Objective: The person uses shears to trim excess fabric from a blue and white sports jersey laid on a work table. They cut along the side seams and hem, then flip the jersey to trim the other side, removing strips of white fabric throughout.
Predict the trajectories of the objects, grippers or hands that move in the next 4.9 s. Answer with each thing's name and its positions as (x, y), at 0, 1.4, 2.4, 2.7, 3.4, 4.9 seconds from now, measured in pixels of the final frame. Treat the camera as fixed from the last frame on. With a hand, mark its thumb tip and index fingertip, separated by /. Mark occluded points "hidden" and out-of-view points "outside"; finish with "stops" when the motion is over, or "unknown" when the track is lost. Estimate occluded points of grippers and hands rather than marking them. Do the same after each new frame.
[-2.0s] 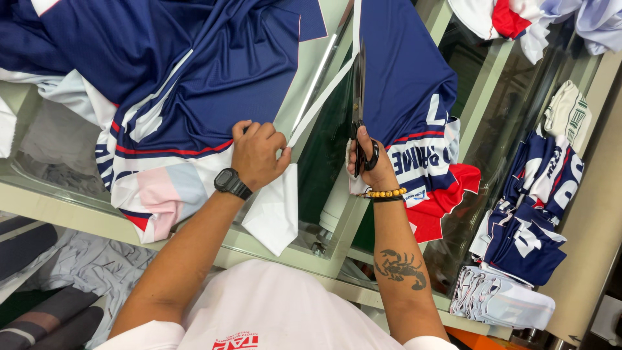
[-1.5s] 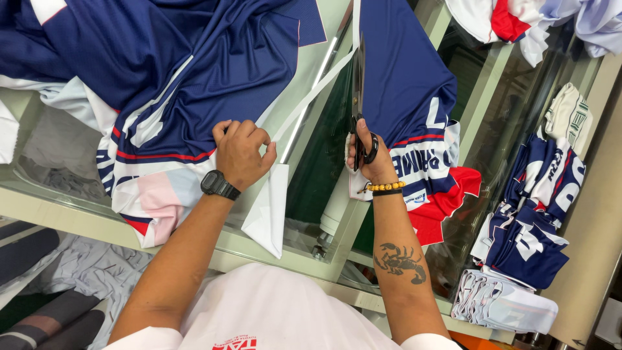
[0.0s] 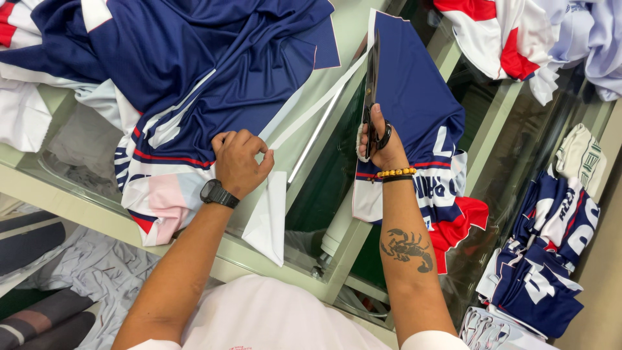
black-handled tailor's shears: (371, 105) (373, 79) (416, 210) (359, 286) (475, 314) (477, 342)
NORD PRIME 17 jersey front panel: (418, 141) (418, 141) (418, 141) (387, 230) (317, 192) (314, 196)
left hand: (270, 151)/(262, 153) (267, 153)/(260, 157) (246, 248)/(246, 238) (278, 243)/(277, 234) (298, 186)/(300, 161) (233, 200)/(221, 200)
right hand: (379, 105)/(366, 130) (383, 75)/(372, 102) (392, 218)/(402, 212) (329, 301)/(334, 285) (439, 301)/(452, 314) (384, 210)/(397, 209)

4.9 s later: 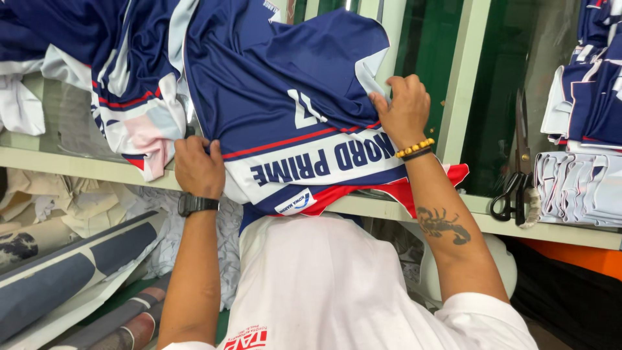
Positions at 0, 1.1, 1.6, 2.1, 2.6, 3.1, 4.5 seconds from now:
NORD PRIME 17 jersey front panel: (292, 112) (401, 31) outside (455, 46) (430, 40) (451, 8) (436, 18)
left hand: (215, 143)/(204, 146) outside outside outside outside outside outside
right hand: (375, 96)/(388, 87) outside outside outside outside outside outside

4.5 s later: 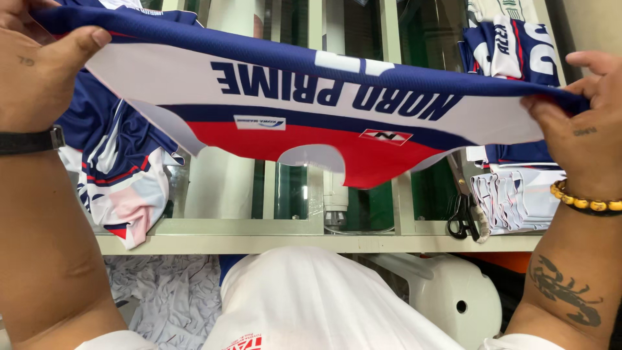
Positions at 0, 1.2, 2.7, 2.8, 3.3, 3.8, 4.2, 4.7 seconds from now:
NORD PRIME 17 jersey front panel: (326, 87) (330, 122) (315, 166) (311, 195) (320, 141) (305, 109) (306, 143) (314, 156)
left hand: (98, 40)/(78, 30) (122, 70)/(125, 63) (116, 175)/(114, 170) (119, 177)/(118, 172) (120, 124)/(120, 121) (161, 93)/(162, 91) (186, 179)/(184, 173) (210, 139)/(210, 119)

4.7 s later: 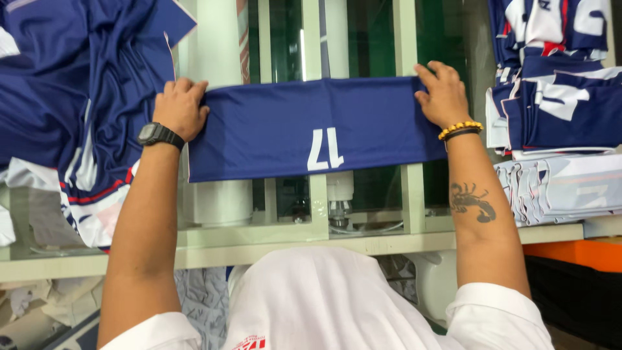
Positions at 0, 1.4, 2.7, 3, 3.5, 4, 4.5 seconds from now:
NORD PRIME 17 jersey front panel: (319, 126) (349, 121) (355, 135) (339, 159) (445, 84) (569, 110) (569, 110)
left hand: (206, 109)/(204, 87) (231, 128)/(227, 118) (315, 94)/(317, 79) (326, 121)/(324, 109) (329, 71)/(324, 30) (253, 147)/(240, 115) (155, 164)/(124, 154)
right hand: (419, 96)/(418, 73) (260, 189)/(266, 185) (384, 154)/(388, 143) (341, 120)/(336, 89) (511, 95)/(524, 68) outside (374, 166)/(386, 151)

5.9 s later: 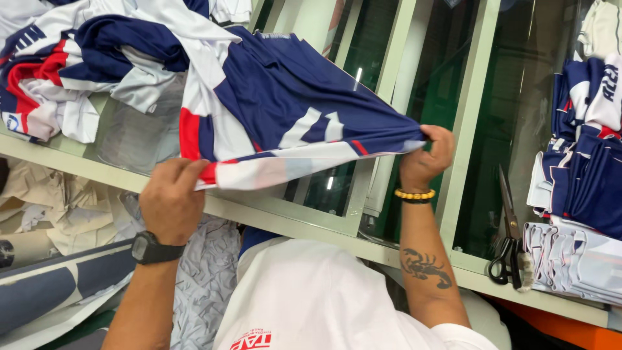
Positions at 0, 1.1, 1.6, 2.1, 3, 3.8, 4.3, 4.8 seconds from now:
DADUYA 17 jersey back panel: (287, 112) (407, 144) (366, 168) (379, 136) (386, 60) (396, 107) (398, 116) (401, 117)
left hand: (201, 185)/(208, 164) (362, 184)/(366, 148) (276, 196)/(272, 187) (213, 101)/(215, 81) (266, 96)/(271, 76) (252, 176)/(248, 170) (314, 183)/(313, 181) (304, 205)/(301, 197)
right hand: (416, 132)/(420, 128) (593, 206)/(596, 210) unknown

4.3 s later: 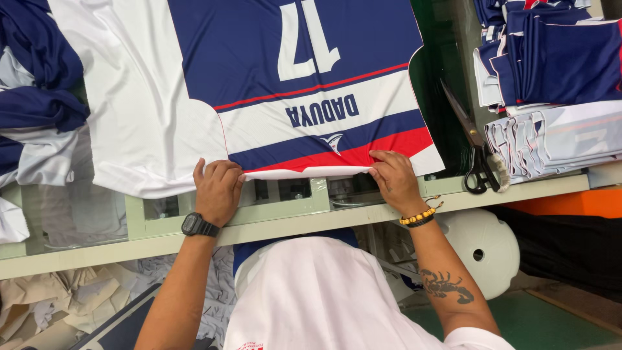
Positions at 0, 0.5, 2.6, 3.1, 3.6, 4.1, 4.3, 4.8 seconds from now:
NORD PRIME 17 jersey front panel: (578, 63) (578, 63) (585, 54) outside (299, 47) (78, 206) (101, 200) (94, 211)
DADUYA 17 jersey back panel: (287, 68) (289, 68) (275, 85) stops
left hand: (243, 176)/(241, 175) (243, 202)/(235, 197) (174, 229)/(150, 229) (166, 230)/(146, 231) (156, 256)/(134, 251) (111, 253)/(92, 247) (83, 235)/(63, 238) (49, 242)/(31, 239)
right hand: (370, 168)/(372, 168) (373, 177)/(378, 173) (515, 96)/(537, 89) outside (237, 47)/(226, 25) (188, 273)/(160, 252) (255, 224)/(250, 206) (401, 197)/(406, 189)

